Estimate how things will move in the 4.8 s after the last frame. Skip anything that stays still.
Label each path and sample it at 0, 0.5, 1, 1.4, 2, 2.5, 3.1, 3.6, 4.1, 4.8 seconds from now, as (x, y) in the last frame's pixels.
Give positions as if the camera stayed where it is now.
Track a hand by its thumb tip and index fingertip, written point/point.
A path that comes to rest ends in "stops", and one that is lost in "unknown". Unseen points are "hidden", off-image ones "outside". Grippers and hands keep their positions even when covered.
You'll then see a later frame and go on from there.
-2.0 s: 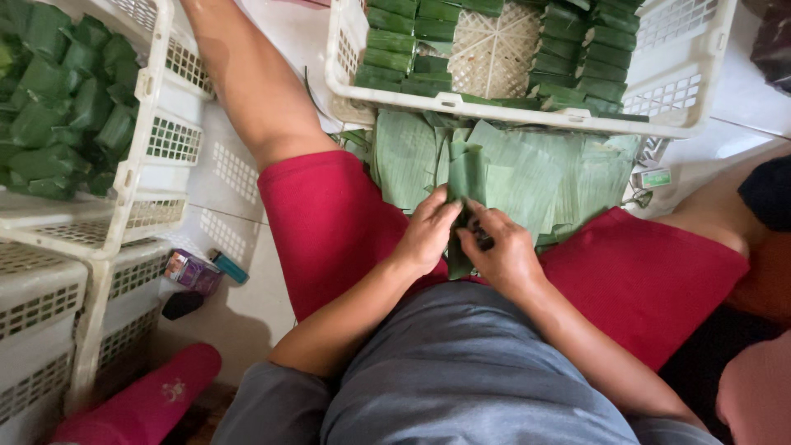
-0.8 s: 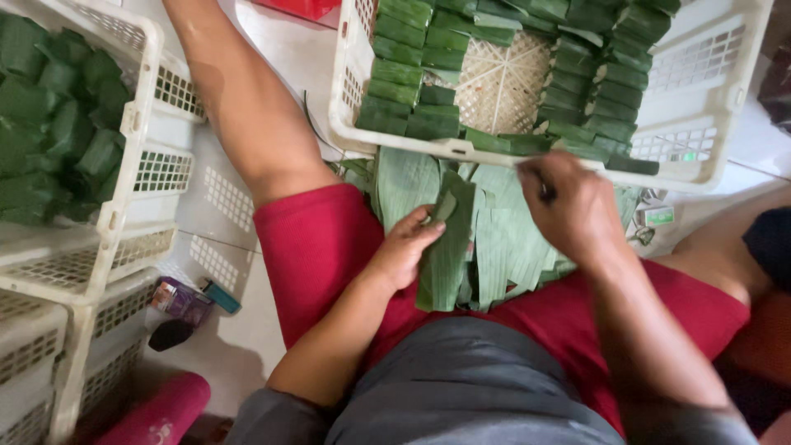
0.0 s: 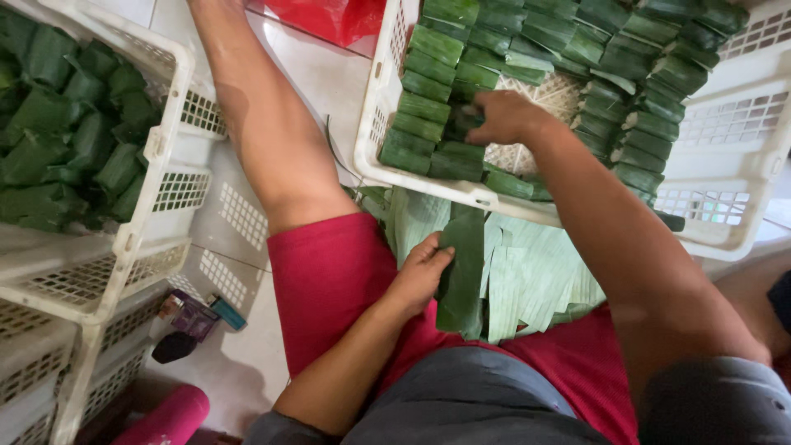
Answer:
small teal and black stapler: (546, 247) (536, 255) (516, 287) (510, 281) (507, 282) (506, 282) (523, 293) (556, 268) (541, 310) (513, 286)
narrow banana leaf piece: (461, 272) (463, 270) (462, 268) (471, 258) (468, 262) (468, 268) (491, 281) (526, 253) (517, 269) hidden
small leaf-wrapped roll: (465, 120) (489, 263) (465, 254) (469, 267) (466, 262) hidden hidden hidden hidden hidden
wide banana leaf wrapper: hidden hidden hidden hidden (506, 246) (506, 246) (506, 246) (505, 263) (499, 290) (481, 300)
left hand: (453, 250)/(462, 239) (452, 238)/(467, 235) (456, 241)/(463, 234) (465, 253)/(476, 246) (461, 259)/(469, 254) (471, 269)/(477, 260) (501, 286)/(486, 273) (475, 227)/(469, 224) (459, 258)/(469, 257) (477, 278)/(478, 259)
right hand: (467, 138)/(469, 107) (503, 275)/(507, 249) (491, 270)/(497, 252) (489, 268)/(500, 265) (481, 301)/(480, 281) (485, 276)/(490, 265) (501, 302)/(504, 275) (534, 262)/(537, 243) (528, 281)/(531, 261) (488, 281)/(486, 268)

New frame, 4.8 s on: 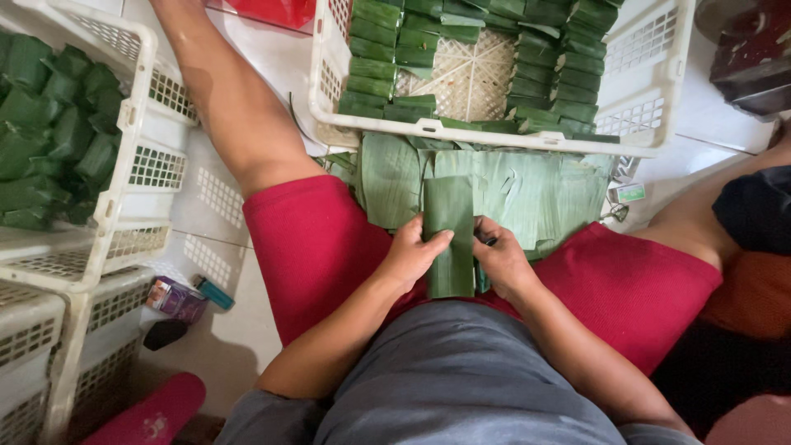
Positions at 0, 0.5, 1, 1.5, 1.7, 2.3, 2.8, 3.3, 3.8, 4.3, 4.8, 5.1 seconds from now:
small teal and black stapler: (486, 237) (478, 241) (474, 239) (488, 223) (484, 235) (491, 246) (495, 248) (491, 250) (491, 247) (472, 269) (458, 273) (464, 275)
wide banana leaf wrapper: (449, 236) (438, 224) (449, 235) (453, 246) (454, 261) (456, 279) (458, 281) (457, 284) (444, 275) (421, 294) (417, 312) (422, 298)
left hand: (451, 233)/(450, 217) (450, 229)/(447, 207) (450, 231)/(448, 209) (460, 232)/(452, 210) (455, 223)/(451, 207) (447, 228)/(448, 224) (438, 229)/(448, 233) (449, 233)/(448, 233) (440, 220)/(456, 236) (439, 241)/(438, 247) (451, 263)/(441, 263) (445, 248)/(443, 257)
right hand: (462, 235)/(459, 225) (463, 236)/(462, 206) (452, 242)/(459, 218) (466, 221)/(471, 195) (460, 225)/(458, 210) (468, 232)/(462, 223) (470, 244)/(465, 236) (466, 245)/(467, 235) (474, 230)/(469, 233) (454, 283)/(459, 236) (445, 288)/(464, 268) (459, 273)/(458, 240)

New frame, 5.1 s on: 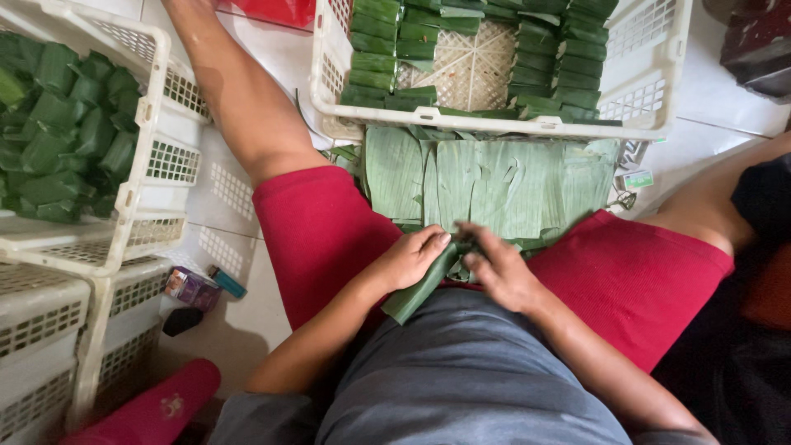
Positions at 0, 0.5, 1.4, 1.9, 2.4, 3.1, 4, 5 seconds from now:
small teal and black stapler: (467, 263) (520, 243) (503, 244) (503, 263) (507, 257) (473, 262) (459, 266) (425, 194)
wide banana leaf wrapper: (423, 283) (459, 200) (461, 280) (464, 279) (465, 282) (439, 267) (435, 268) (12, 73)
left hand: (449, 238)/(447, 247) (438, 220)/(451, 181) (455, 249)/(462, 243) (465, 254)/(451, 234) (473, 252)/(465, 251) (447, 237)/(445, 240) (445, 245)/(439, 249) (346, 214)/(357, 200)
right hand: (462, 261)/(461, 230) (493, 242)/(504, 205) (478, 237)/(477, 235) (476, 260)/(477, 248) (485, 251)/(484, 249) (457, 281)/(468, 231) (447, 275)/(453, 250) (408, 198)/(414, 195)

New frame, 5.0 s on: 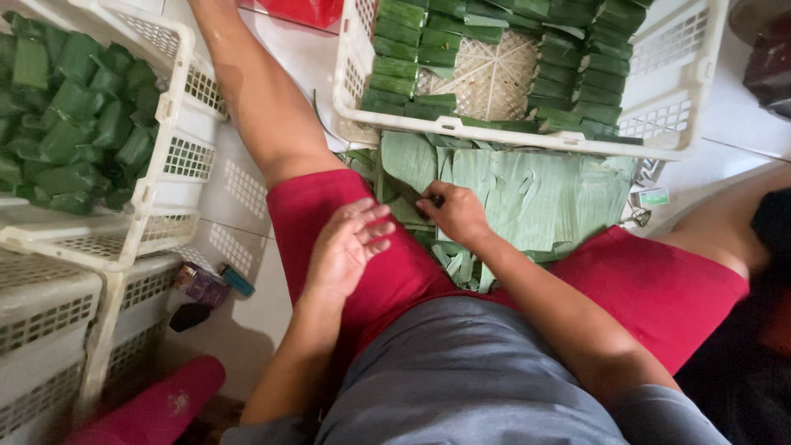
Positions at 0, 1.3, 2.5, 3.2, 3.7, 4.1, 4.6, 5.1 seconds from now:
small teal and black stapler: (436, 200) (538, 226) (576, 179) hidden hidden (571, 75) (494, 220) hidden
pale banana leaf piece: hidden (428, 213) (465, 230) (466, 246) (460, 239) (459, 227) (467, 222) (465, 208)
dark green leaf strip: (408, 208) (512, 210) (463, 224) (466, 239) (459, 232) (458, 222) (467, 209) (462, 195)
small leaf-wrapped roll: hidden hidden hidden hidden (526, 27) (537, 93) (466, 224) (464, 223)
left hand: (358, 218)/(369, 204) (421, 196)/(448, 195) (457, 224)/(464, 216) (461, 238)/(467, 229) (453, 232)/(460, 218) (449, 218)/(460, 209) (458, 209)/(469, 208) (455, 210)/(468, 202)
right hand: (419, 204)/(426, 201) (526, 218)/(533, 210) (563, 161)/(562, 155) (529, 15)/(531, 5) (512, 64)/(526, 41) (547, 98)/(541, 70) (472, 226)/(471, 210) (481, 248)/(481, 239)

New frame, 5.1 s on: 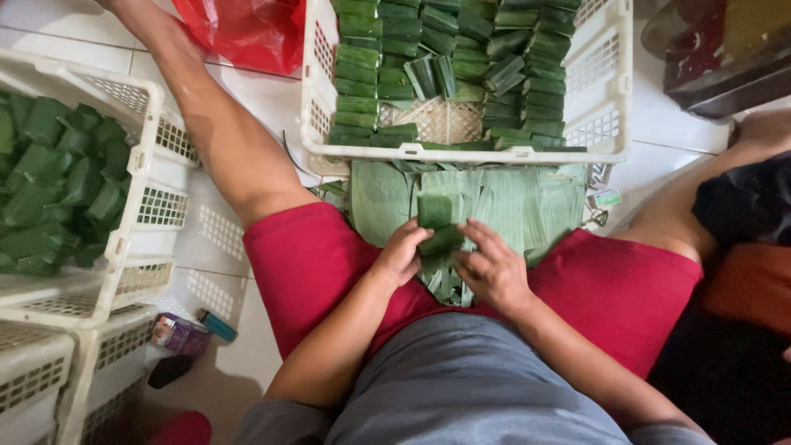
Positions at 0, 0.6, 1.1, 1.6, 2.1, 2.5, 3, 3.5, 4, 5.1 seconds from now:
small teal and black stapler: hidden hidden (466, 257) (491, 230) (506, 225) (496, 239) (483, 258) (464, 255) (476, 258) (446, 254)
pale banana leaf piece: (439, 226) (437, 240) (439, 246) (463, 233) (479, 223) (458, 236) hidden hidden hidden hidden
wide banana leaf wrapper: hidden hidden (444, 201) (436, 209) (440, 214) (447, 247) (449, 253) (438, 250) (445, 263) (428, 299)
left hand: (431, 230)/(442, 221) (427, 230)/(440, 231) (439, 248)/(440, 240) (430, 201)/(409, 188) (423, 195)/(420, 197) (416, 240)/(423, 237) (452, 252)/(453, 235) (446, 247)/(438, 215) (443, 250)/(437, 230) (405, 247)/(408, 238)
right hand: (459, 263)/(458, 254) (449, 265)/(440, 245) (450, 257)/(451, 236) (466, 237)/(467, 219) (480, 225)/(483, 210) (470, 242)/(466, 215) (460, 247)/(452, 236) (438, 268)/(452, 232) (457, 257)/(455, 233) (425, 253)/(425, 244)

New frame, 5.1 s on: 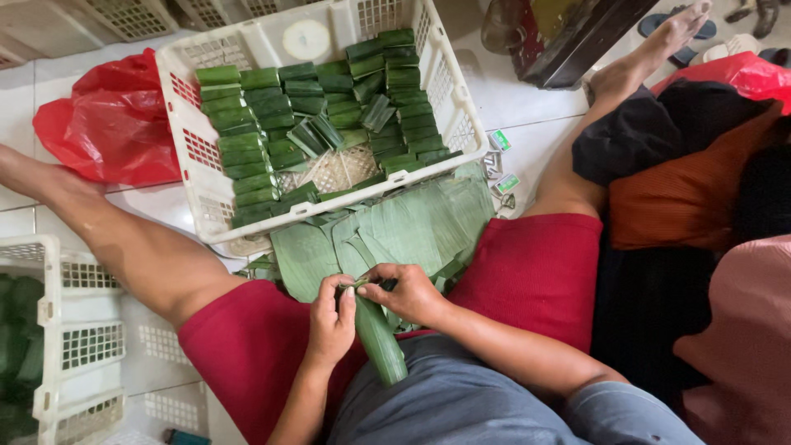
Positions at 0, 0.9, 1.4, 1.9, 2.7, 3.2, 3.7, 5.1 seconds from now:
small teal and black stapler: (386, 284) (402, 276) (426, 314) (411, 314) (419, 289) (433, 282) (435, 277) (425, 291)
wide banana leaf wrapper: (377, 334) (388, 327) (376, 332) (367, 357) (373, 342) (365, 271) (401, 318) (400, 332)
left hand: (348, 292)/(348, 282) (370, 281)/(366, 286) (369, 280)/(381, 288) (386, 306)/(380, 304) (380, 291)/(388, 295) (386, 285)/(354, 251) (391, 290)/(391, 282) (391, 300)/(385, 301)
right hand: (364, 291)/(364, 282) (380, 281)/(378, 273) (410, 290)/(398, 288) (401, 337)/(393, 292) (402, 297)/(391, 269) (415, 299)/(408, 271) (409, 279)/(409, 270) (401, 295)/(402, 290)

